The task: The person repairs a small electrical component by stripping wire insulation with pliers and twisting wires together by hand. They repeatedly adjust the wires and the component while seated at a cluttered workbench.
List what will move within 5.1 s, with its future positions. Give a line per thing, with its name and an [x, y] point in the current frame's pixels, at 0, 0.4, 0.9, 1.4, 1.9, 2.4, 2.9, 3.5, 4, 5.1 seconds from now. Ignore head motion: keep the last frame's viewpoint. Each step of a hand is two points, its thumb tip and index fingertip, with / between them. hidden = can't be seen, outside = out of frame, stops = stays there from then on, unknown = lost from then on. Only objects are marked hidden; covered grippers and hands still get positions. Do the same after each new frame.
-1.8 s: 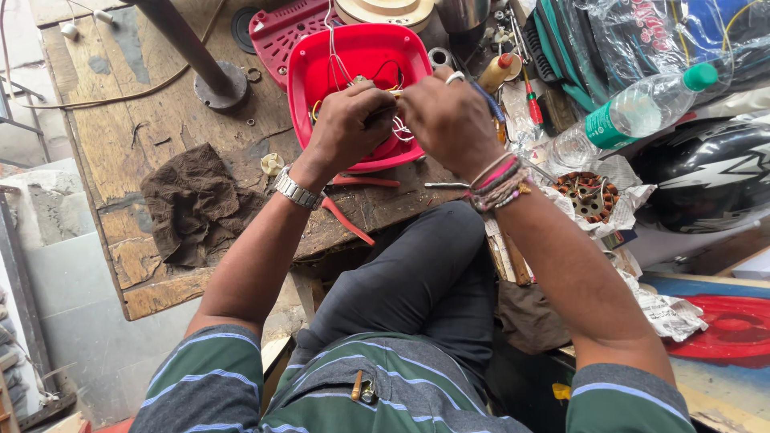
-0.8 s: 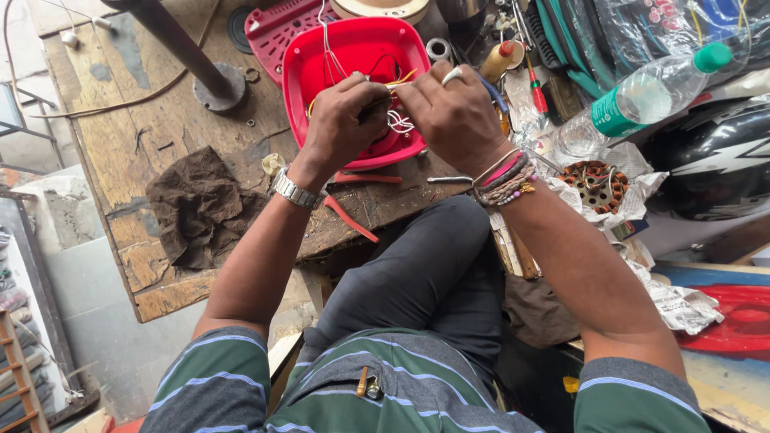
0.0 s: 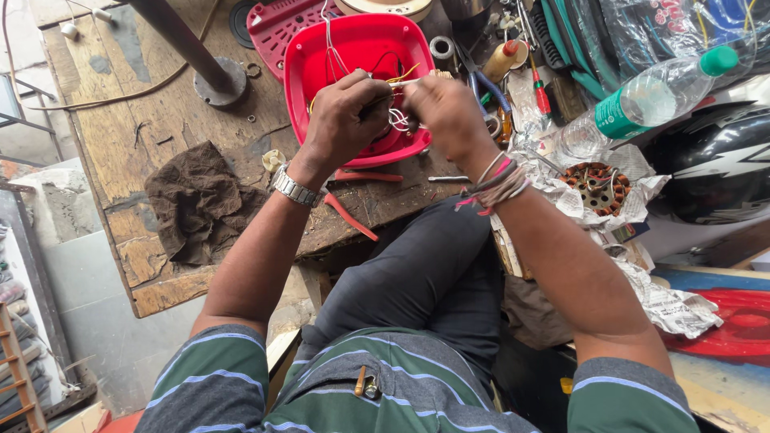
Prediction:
red plastic motor housing with wires: [359, 87] [357, 86] [358, 86] [364, 87] [379, 90] [381, 86] stops
left hand: [388, 101]/[388, 94] [387, 101]/[386, 91] [388, 100]/[388, 89] [287, 54]/[292, 41] [344, 110]/[346, 102] [357, 129]/[359, 115] [354, 117]/[353, 110] [360, 113]/[359, 108] [357, 127]/[359, 119] [401, 88]/[405, 77]
right hand: [408, 92]/[411, 91] [415, 95]/[410, 73] [400, 93]/[405, 84] [348, 184]/[345, 155] [419, 157]/[407, 149] [408, 155]/[405, 148] [407, 155]/[404, 148] [392, 115]/[399, 110] [377, 127]/[371, 108] [376, 123]/[371, 114]

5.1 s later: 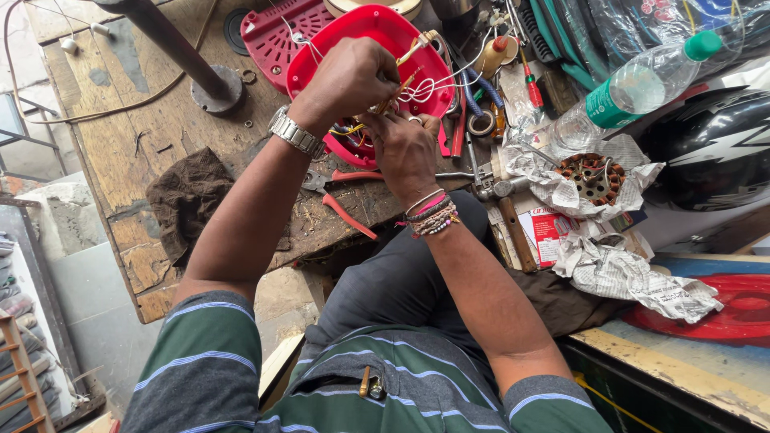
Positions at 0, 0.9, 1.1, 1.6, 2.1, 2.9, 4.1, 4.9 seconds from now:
red-handled wire stripping pliers: [334, 189] [334, 189] [334, 189] [338, 185] [338, 213] [424, 278] [435, 168] [431, 156]
left hand: [391, 88]/[395, 78] [364, 101]/[367, 91] [376, 116]/[381, 105] [379, 124]/[385, 108] [390, 138]/[397, 124] [418, 133]/[423, 123] [420, 134]/[420, 126] [417, 133]/[415, 124]
right hand: [367, 124]/[362, 115] [400, 178]/[399, 165] [356, 239]/[364, 200] [347, 235]/[340, 202] [350, 238]/[344, 212] [445, 310]/[446, 305] [417, 218]/[421, 185] [414, 192]/[424, 180]

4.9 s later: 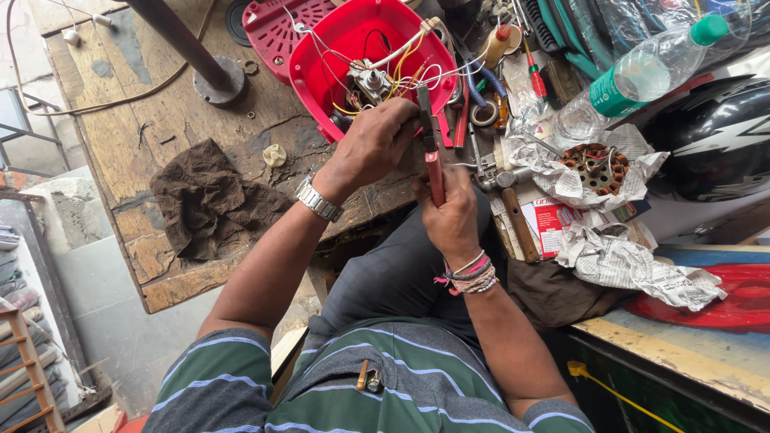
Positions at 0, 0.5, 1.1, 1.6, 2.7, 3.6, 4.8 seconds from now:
red-handled wire stripping pliers: [431, 149] [427, 137] [417, 143] [420, 137] [424, 171] [418, 155] [418, 155]
left hand: [417, 126]/[415, 116] [405, 111]/[409, 107] [399, 105]/[402, 111] [398, 104]/[407, 107] [386, 90]/[389, 88] [367, 90]/[374, 88] [403, 108]/[408, 98]
right hand: [415, 186]/[425, 173] [424, 174]/[429, 143] [422, 176]/[402, 180] [418, 172]/[422, 147] [401, 192]/[407, 181] [484, 91]/[486, 80] [411, 114]/[412, 116]

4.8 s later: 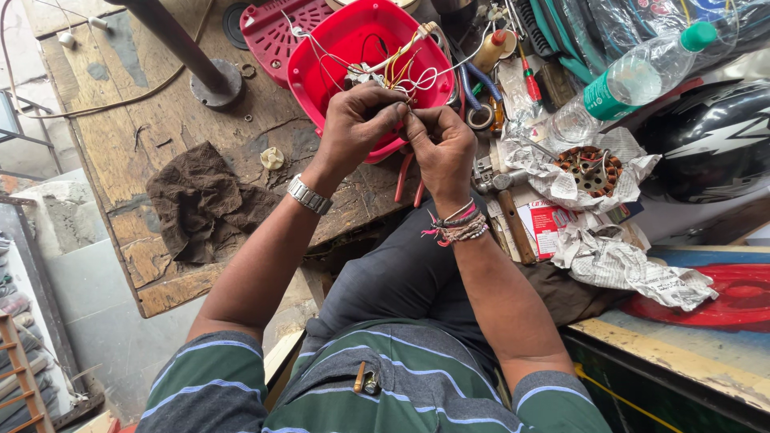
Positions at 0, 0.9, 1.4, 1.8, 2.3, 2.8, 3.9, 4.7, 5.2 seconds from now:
left hand: [400, 110]/[405, 101] [402, 121]/[406, 122] [409, 125]/[415, 119] [410, 127]/[410, 123] [406, 135]/[412, 119] [410, 140]/[415, 125] stops
right hand: [408, 116]/[410, 119] [421, 124]/[405, 107] [424, 129]/[426, 110] [426, 130]/[427, 115] [441, 129]/[438, 121] [422, 138]/[426, 128] [424, 131]/[431, 133] [435, 143]/[436, 123] [432, 144]/[447, 125]

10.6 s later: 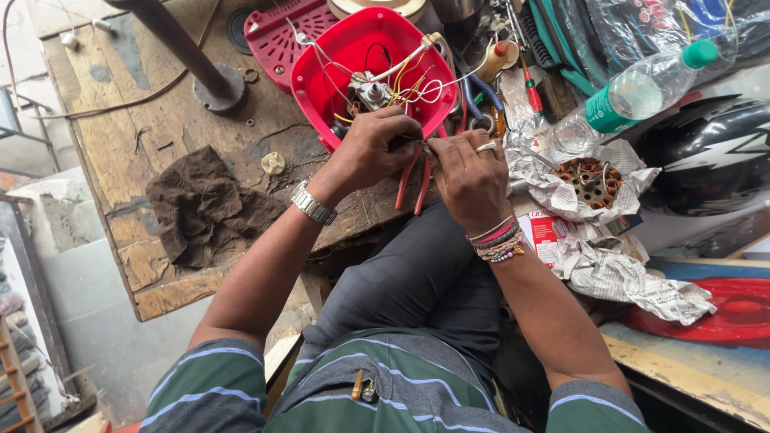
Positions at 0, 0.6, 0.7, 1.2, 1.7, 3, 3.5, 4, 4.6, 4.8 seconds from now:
left hand: [415, 148]/[417, 134] [415, 152]/[418, 136] [414, 149]/[417, 134] [374, 95]/[375, 83] [402, 82]/[397, 72] [363, 132]/[355, 125] [424, 155]/[427, 145] [427, 136]/[428, 124] [424, 130]/[426, 117] [413, 130]/[433, 107]
right hand: [428, 155]/[431, 138] [430, 151]/[433, 143] [431, 151]/[437, 139] [414, 180]/[432, 159] [392, 210]/[395, 200] [382, 141]/[400, 114] [401, 82]/[401, 64] [441, 128]/[439, 119] [397, 183]/[431, 148] [389, 198]/[418, 150]

